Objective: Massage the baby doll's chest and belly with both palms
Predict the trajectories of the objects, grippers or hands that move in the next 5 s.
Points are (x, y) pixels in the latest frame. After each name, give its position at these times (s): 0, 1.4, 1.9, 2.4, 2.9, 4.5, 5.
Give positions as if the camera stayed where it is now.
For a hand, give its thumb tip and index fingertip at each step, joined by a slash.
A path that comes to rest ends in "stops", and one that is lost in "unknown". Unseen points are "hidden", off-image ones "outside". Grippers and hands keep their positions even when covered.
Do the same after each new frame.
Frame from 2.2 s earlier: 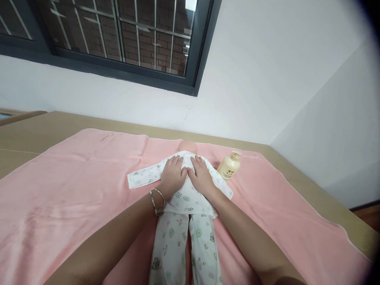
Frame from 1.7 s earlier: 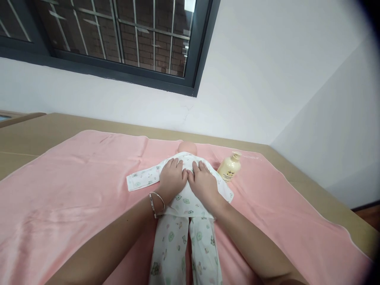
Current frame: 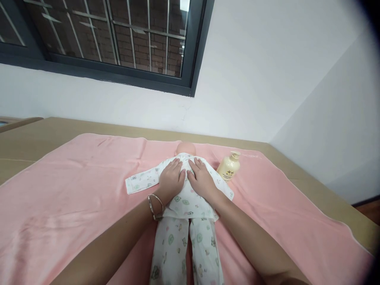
left hand: (183, 170)/(184, 163) (179, 168)/(180, 158) (181, 165)/(181, 159) (206, 145)/(219, 149) (214, 150)/(225, 154) (211, 171)/(211, 159) (199, 176)/(207, 172)
right hand: (189, 171)/(189, 160) (185, 173)/(184, 160) (231, 178)/(220, 159) (241, 162)/(238, 149) (229, 158)/(227, 151) (200, 184)/(186, 170) (188, 252)/(184, 234)

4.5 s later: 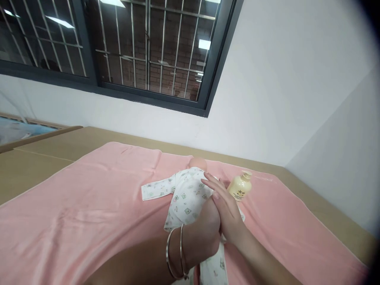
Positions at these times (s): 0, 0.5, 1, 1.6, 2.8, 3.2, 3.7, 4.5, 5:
left hand: (224, 185)/(224, 175) (213, 186)/(220, 185) (254, 221)/(249, 187) (191, 172)/(195, 172) (194, 178)/(197, 174) (196, 180)/(195, 171) (196, 181)/(198, 177) (198, 182)/(200, 179) (197, 181)/(196, 176)
right hand: (214, 194)/(202, 180) (201, 255)/(202, 230) (260, 208)/(253, 173) (193, 187)/(193, 175) (200, 180)/(203, 171) (201, 181)/(205, 173) (202, 184)/(201, 176) (203, 184)/(201, 177) (203, 182)/(204, 174)

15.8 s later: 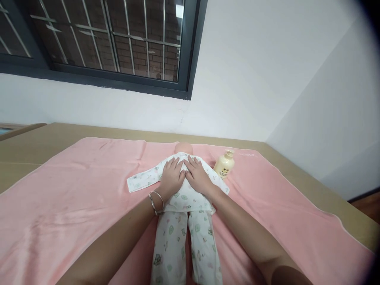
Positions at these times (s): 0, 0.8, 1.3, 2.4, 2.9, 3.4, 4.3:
left hand: (182, 170)/(184, 162) (182, 171)/(184, 165) (183, 171)/(183, 161) (181, 170)/(182, 161) (183, 172)/(186, 169) (201, 143)/(212, 149) unknown
right hand: (187, 171)/(183, 160) (188, 171)/(184, 164) (188, 170)/(185, 160) (185, 171)/(182, 163) (202, 177)/(197, 169) (235, 156)/(229, 152) (196, 165)/(199, 146)

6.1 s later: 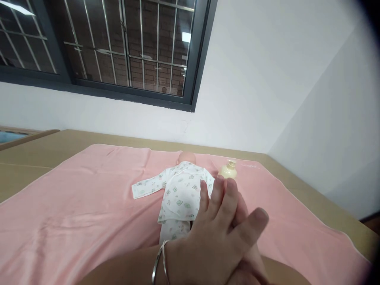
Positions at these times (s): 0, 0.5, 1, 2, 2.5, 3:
left hand: outside/(255, 205) (189, 159)/(191, 156) (181, 169)/(186, 169) (184, 171)/(188, 168) stops
right hand: (240, 251)/(246, 188) (198, 175)/(197, 158) (185, 178)/(181, 170) (186, 185)/(178, 176) (189, 177)/(190, 167) (189, 178)/(190, 168)

